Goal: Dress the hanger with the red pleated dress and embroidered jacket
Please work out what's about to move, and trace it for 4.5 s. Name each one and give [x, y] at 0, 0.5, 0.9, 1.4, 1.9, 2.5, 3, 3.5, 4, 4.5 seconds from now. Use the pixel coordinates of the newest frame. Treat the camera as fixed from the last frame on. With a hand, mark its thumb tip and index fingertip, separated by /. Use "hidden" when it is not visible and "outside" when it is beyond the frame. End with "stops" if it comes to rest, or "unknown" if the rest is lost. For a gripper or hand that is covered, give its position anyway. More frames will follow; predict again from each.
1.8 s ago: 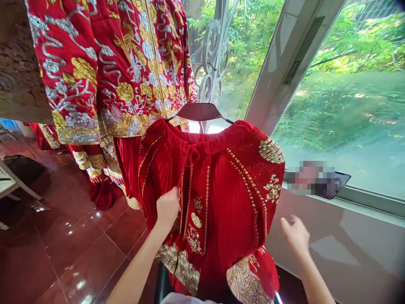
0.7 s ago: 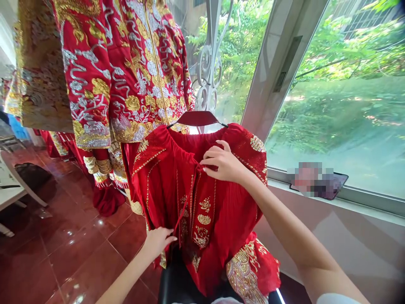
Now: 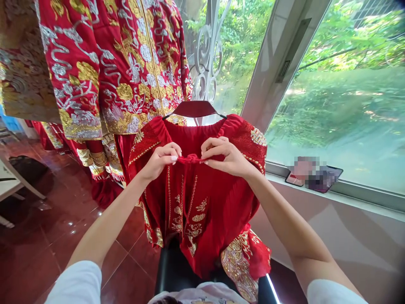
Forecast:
red pleated dress with gold embroidery: [199, 194] [199, 193] [201, 191] [200, 190] [202, 187] stops
left hand: [181, 158]/[175, 166] [188, 167]/[187, 163] [194, 166]/[195, 161] [194, 161]/[193, 162] [194, 160]/[195, 162] [193, 159]/[194, 163] [193, 153]/[193, 154] [192, 160]/[194, 158] [193, 165]/[195, 159] [188, 168]/[193, 164]

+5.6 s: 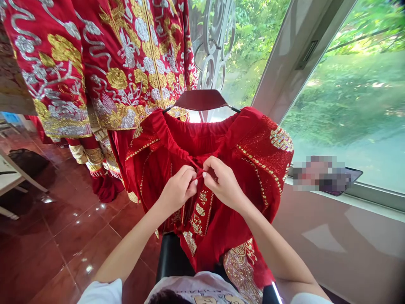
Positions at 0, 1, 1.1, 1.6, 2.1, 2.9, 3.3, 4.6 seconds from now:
left hand: [196, 179]/[197, 183] [196, 190]/[199, 194] [188, 173]/[193, 176] [200, 170]/[201, 174] [198, 179]/[199, 177] [194, 180]/[188, 166] [192, 176]/[188, 174] [168, 162]/[168, 171]
right hand: [206, 175]/[207, 176] [233, 176]/[231, 175] [219, 192]/[217, 194] [199, 167]/[198, 171] [199, 174]/[197, 174] [202, 178]/[203, 179] [203, 175]/[203, 176] [218, 164]/[219, 168]

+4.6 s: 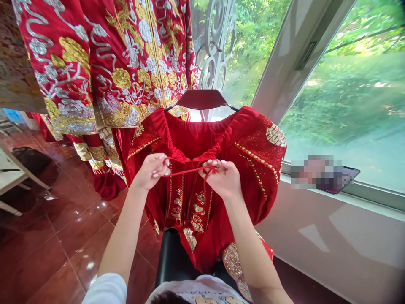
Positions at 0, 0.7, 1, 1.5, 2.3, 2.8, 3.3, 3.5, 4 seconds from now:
red pleated dress with gold embroidery: [204, 189] [203, 191] [202, 191] [201, 194] [205, 193] [201, 195] [200, 192] [198, 202] [199, 202]
left hand: [170, 158]/[171, 167] [197, 163]/[201, 149] [190, 163]/[187, 170] [196, 167]/[187, 174] [187, 170]/[181, 180] [180, 132]/[165, 113] [124, 120]/[125, 121] [126, 141]/[127, 139] [123, 133]/[130, 130]
right hand: [218, 161]/[219, 164] [206, 165]/[203, 164] [196, 171]/[194, 169] [199, 175]/[198, 177] [195, 219]/[201, 229] [229, 141]/[257, 123] [289, 109]/[274, 113] [280, 140]/[266, 144] [288, 135]/[275, 138]

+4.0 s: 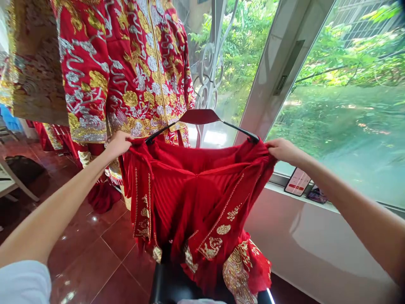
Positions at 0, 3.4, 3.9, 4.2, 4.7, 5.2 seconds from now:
red pleated dress with gold embroidery: [196, 207] [206, 210] [211, 202] [215, 195] [195, 199] [203, 197]
left hand: [129, 143]/[135, 140] [246, 123]/[235, 126] [252, 117]/[233, 127] [244, 119]/[234, 126] [216, 116]/[223, 110] [173, 128]/[168, 139]
right hand: [271, 148]/[261, 149] [264, 135]/[260, 147] unknown

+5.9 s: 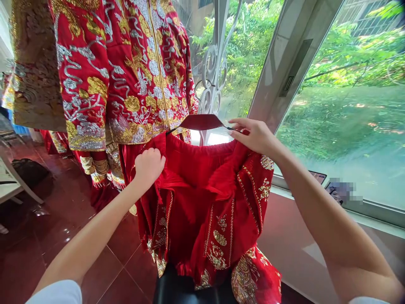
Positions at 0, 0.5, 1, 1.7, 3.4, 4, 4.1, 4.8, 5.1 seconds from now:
red pleated dress with gold embroidery: [202, 207] [201, 203] [202, 207] [203, 206] [203, 206] [203, 203] [203, 200] [198, 198] [199, 199]
right hand: [231, 132]/[227, 122] [222, 130]/[211, 125] [239, 134]/[251, 146] [262, 134]/[251, 134] [231, 205]/[227, 212] [193, 219]/[192, 224] [190, 222]/[193, 228] [191, 228]/[191, 235] [193, 226]/[192, 234]

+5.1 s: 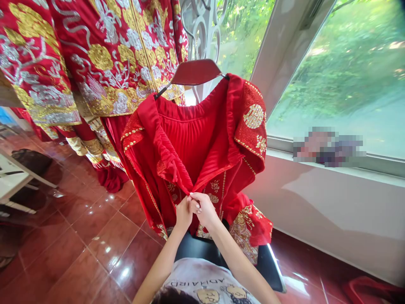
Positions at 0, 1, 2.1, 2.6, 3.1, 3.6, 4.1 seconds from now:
left hand: [189, 200]/[194, 204] [186, 192]/[191, 192] [189, 183]/[192, 184] [181, 173]/[187, 176] [179, 173]/[183, 173] [143, 133]/[153, 122] [144, 101]/[144, 104]
right hand: [191, 194]/[191, 201] [185, 184]/[186, 192] [188, 162]/[184, 168] [183, 164]/[178, 170] [178, 151]/[172, 161] [247, 108]/[234, 96] [249, 84]/[250, 79]

